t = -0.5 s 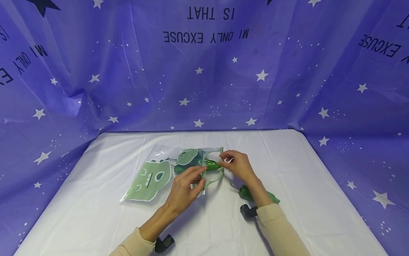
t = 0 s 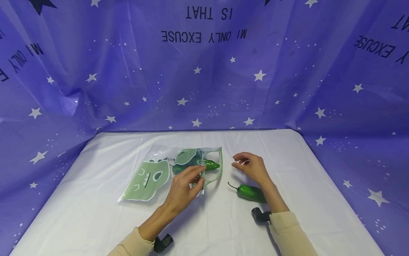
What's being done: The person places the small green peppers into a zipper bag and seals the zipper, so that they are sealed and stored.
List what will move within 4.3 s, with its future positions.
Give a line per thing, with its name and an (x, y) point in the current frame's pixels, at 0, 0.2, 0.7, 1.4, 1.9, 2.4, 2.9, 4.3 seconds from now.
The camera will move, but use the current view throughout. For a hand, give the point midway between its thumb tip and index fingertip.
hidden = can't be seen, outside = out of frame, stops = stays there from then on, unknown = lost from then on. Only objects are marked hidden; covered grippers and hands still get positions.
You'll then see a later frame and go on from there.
small green pepper: (254, 193) (254, 193) (254, 193) (254, 193) (255, 193) (256, 194) (256, 193) (253, 172)
right hand: (232, 162) (235, 163) (249, 171) (263, 191) (265, 195) (266, 197) (267, 197) (264, 177)

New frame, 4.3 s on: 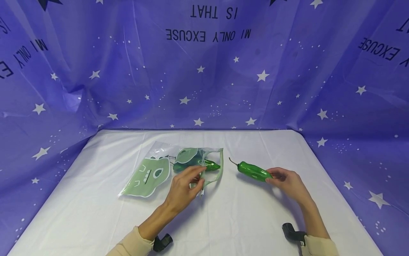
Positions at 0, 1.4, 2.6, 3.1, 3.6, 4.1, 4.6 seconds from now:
small green pepper: (255, 172) (224, 169) (218, 159) (218, 162) (213, 162) (209, 161) (203, 160)
right hand: (266, 177) (233, 172) (227, 161) (231, 162) (225, 162) (221, 161) (216, 161)

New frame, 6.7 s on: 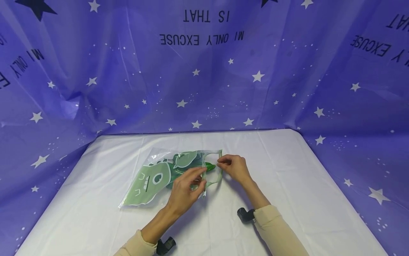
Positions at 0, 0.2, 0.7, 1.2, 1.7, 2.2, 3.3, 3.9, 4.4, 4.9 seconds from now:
clear zipper bag with green dinosaur print: (173, 177) (173, 177) (176, 178) (177, 181) (177, 181) (181, 174) (185, 166) stops
left hand: (204, 176) (205, 176) (211, 184) (216, 201) (216, 208) (216, 216) (206, 179) (206, 177) (216, 185) (216, 185)
right hand: (217, 163) (221, 162) (223, 160) (218, 156) (216, 154) (215, 142) (223, 152) (222, 180) (221, 182) (220, 184)

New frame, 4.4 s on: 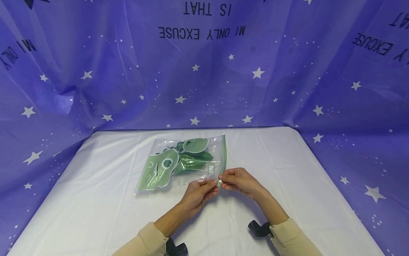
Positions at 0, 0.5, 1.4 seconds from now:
left hand: (215, 183) (215, 183) (217, 198)
right hand: (220, 180) (219, 182) (226, 157)

